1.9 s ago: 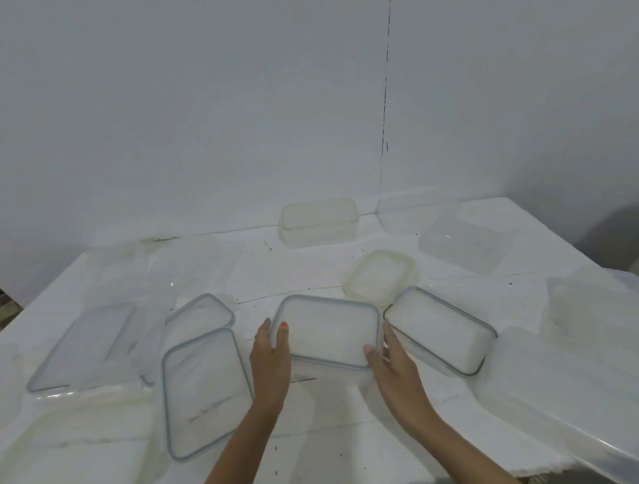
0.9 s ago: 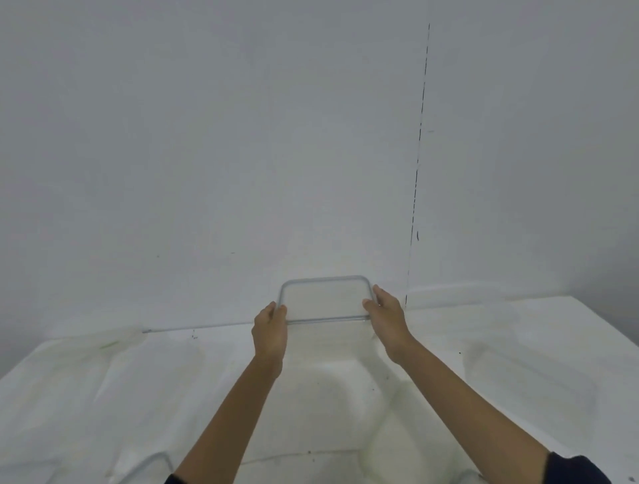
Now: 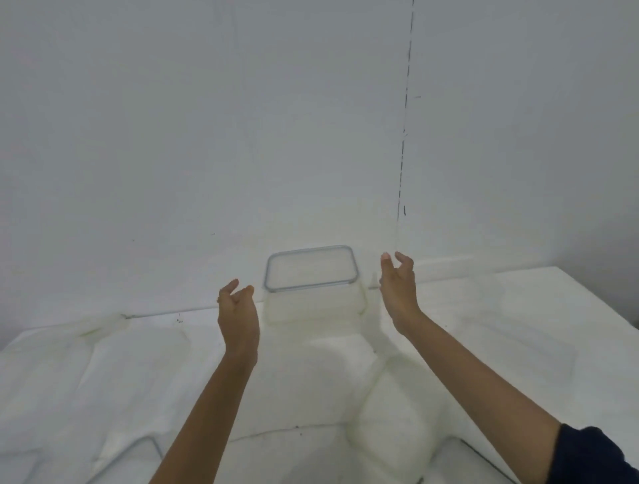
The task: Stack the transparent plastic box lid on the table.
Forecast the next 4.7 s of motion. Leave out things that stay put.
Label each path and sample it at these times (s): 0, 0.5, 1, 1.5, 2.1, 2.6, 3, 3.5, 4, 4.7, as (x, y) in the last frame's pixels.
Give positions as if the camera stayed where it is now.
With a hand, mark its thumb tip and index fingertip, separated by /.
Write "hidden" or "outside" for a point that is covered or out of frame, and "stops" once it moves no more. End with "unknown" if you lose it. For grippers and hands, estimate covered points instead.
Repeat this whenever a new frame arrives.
clear rectangular box base: (451, 283) (451, 283) (451, 283) (451, 283) (442, 287) (439, 268) (442, 305) outside outside outside
left hand: (249, 286)/(240, 278) (367, 369)/(373, 351) outside (455, 368)/(464, 357) (397, 277)/(389, 283) (403, 249)/(391, 252) (366, 265)/(375, 270) (295, 446)/(313, 433) outside outside
right hand: (384, 253)/(395, 251) (503, 391)/(484, 374) outside (603, 384)/(576, 380) (491, 271)/(488, 279) (499, 236)/(490, 247) (549, 239)/(524, 254) (474, 460)/(464, 452) outside/(408, 468) outside

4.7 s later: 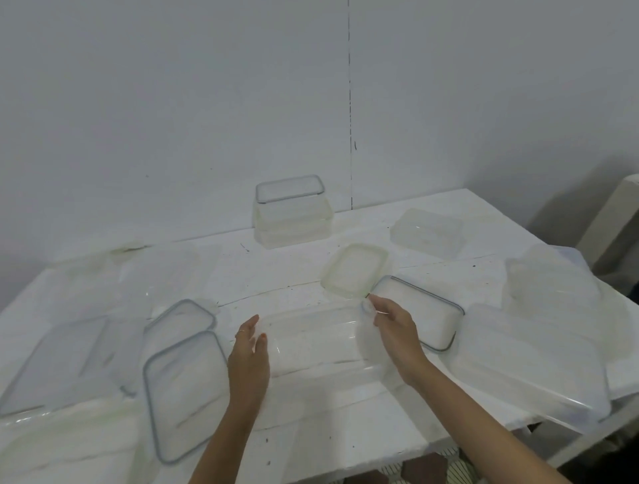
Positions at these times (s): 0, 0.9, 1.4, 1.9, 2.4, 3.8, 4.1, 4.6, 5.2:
small clear plastic box: (551, 282) (551, 282) (516, 266) (451, 257) (456, 246) stops
clear lid with pale green rim: (569, 314) (569, 314) (569, 314) (569, 314) (569, 314) (554, 230) (478, 230) (346, 262) (320, 316)
left hand: (259, 331)/(260, 312) (530, 254)/(524, 249) (527, 228)/(509, 239) (457, 244)/(441, 230) (477, 228)/(473, 211) (518, 187)/(512, 199) (442, 189)/(440, 210) (294, 256)/(300, 263) (260, 304)/(263, 308)
right hand: (374, 310)/(368, 293) (633, 276)/(622, 261) (552, 253)/(534, 257) (478, 246)/(473, 248) (560, 235)/(546, 232) (589, 191)/(584, 200) (507, 178)/(491, 186) (390, 237)/(384, 242) (370, 292)/(374, 303)

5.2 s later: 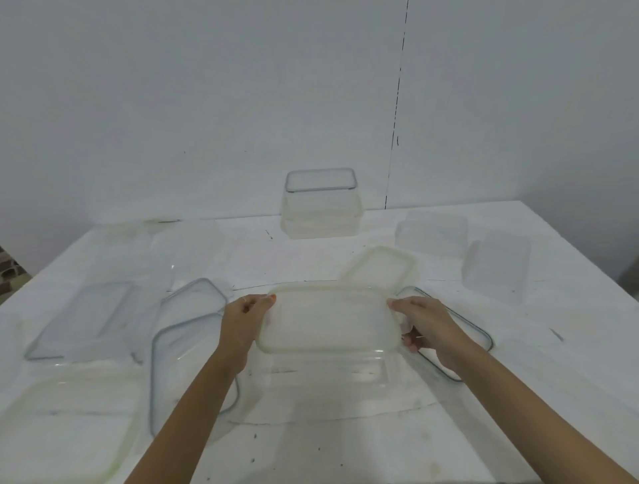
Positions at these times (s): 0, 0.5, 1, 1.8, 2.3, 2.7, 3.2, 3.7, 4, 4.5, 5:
clear lid with pale green rim: (329, 319) (327, 341) (326, 342) (329, 335) (330, 335) (329, 330) (326, 340) (326, 337) (325, 335) (321, 327) (322, 326)
left hand: (271, 296)/(274, 300) (267, 310)/(266, 312) (277, 302)/(281, 306) (277, 297)/(284, 300) (276, 297)/(283, 298) (281, 287)/(283, 303) (277, 300)/(282, 298) (272, 292)/(277, 300) (276, 289)/(277, 297) (267, 285)/(267, 287) (328, 375)/(321, 317)
right hand: (387, 302)/(391, 315) (387, 319)/(387, 326) (371, 292)/(373, 318) (377, 286)/(372, 294) (373, 289)/(364, 294) (375, 287)/(366, 290) (380, 298)/(373, 296) (380, 293)/(371, 293) (374, 294)/(366, 299) (371, 278)/(368, 274) (324, 371)/(325, 313)

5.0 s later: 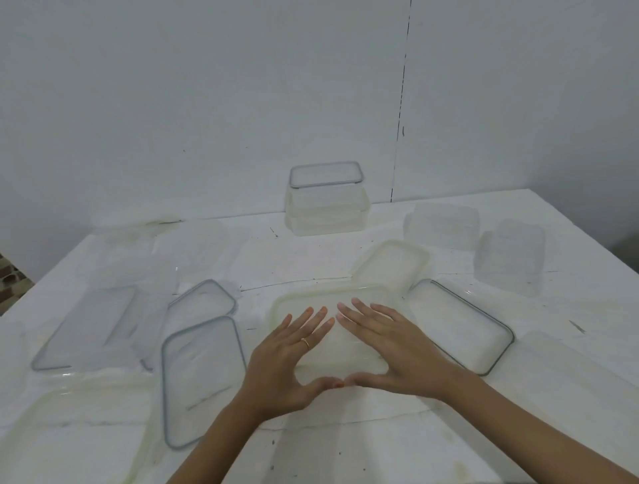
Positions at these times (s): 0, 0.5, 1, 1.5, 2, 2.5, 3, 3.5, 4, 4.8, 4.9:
clear rectangular box base: (337, 347) (337, 347) (337, 347) (337, 347) (337, 347) (337, 347) (337, 347) (307, 324) (326, 336) (325, 326) (332, 331)
clear lid with pale green rim: (337, 327) (332, 324) (338, 321) (341, 324) (340, 324) (334, 323) (332, 319) (307, 307) (327, 320) (327, 309) (334, 312)
left hand: (346, 378)/(335, 317) (324, 332)/(314, 289) (279, 290)/(279, 288) (277, 295)/(282, 287) (278, 298)/(286, 290) (340, 376)/(329, 305) (341, 362)/(325, 308) (343, 334)/(306, 297) (339, 383)/(318, 312) (354, 374)/(334, 308) (358, 364)/(358, 316)
right hand: (342, 374)/(338, 313) (354, 321)/(345, 295) (385, 281)/(379, 284) (388, 278)/(376, 278) (386, 279)/(376, 279) (352, 370)/(346, 294) (343, 360)/(346, 303) (377, 317)/(335, 297) (336, 391)/(328, 310) (380, 336)/(348, 300) (405, 307)/(361, 287)

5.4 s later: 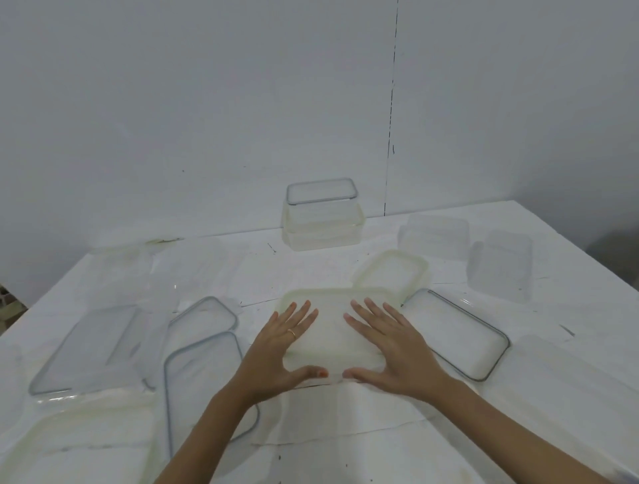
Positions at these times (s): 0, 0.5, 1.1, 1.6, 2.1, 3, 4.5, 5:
clear rectangular box base: (337, 341) (336, 339) (327, 347) (323, 346) (334, 345) (352, 324) (414, 211) (409, 217)
clear lid with pale green rim: (337, 326) (337, 324) (328, 333) (323, 333) (334, 333) (351, 317) (412, 205) (408, 211)
left hand: (330, 370)/(317, 306) (336, 366)/(319, 311) (343, 402)/(331, 332) (345, 395)/(322, 323) (361, 399)/(335, 324) (304, 286)/(299, 290) (384, 200)/(370, 201) (385, 209)/(374, 216)
right hand: (342, 369)/(346, 315) (346, 365)/(342, 311) (341, 337)/(323, 315) (334, 395)/(323, 324) (357, 392)/(337, 329) (400, 324)/(411, 298) (448, 200)/(448, 192) (451, 206)/(446, 196)

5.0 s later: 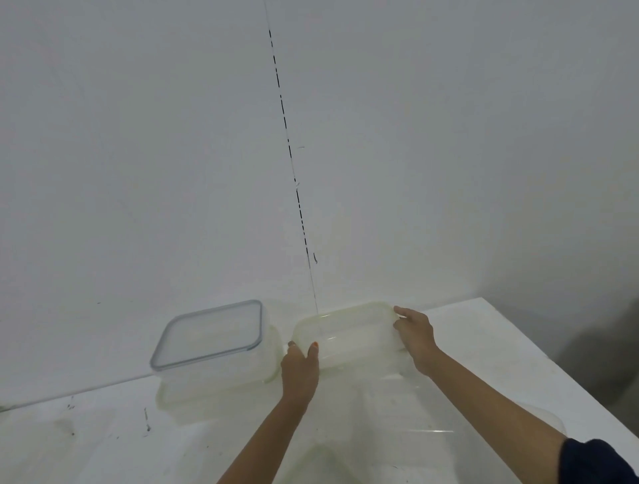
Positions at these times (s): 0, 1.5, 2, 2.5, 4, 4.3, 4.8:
clear rectangular box base: (349, 344) (333, 361) stops
clear lid with pale green rim: (348, 333) (329, 346) stops
left hand: (310, 345)/(299, 349) (249, 482)/(259, 475) outside unknown
right hand: (402, 326)/(395, 307) (372, 402)/(353, 398) outside outside outside outside outside

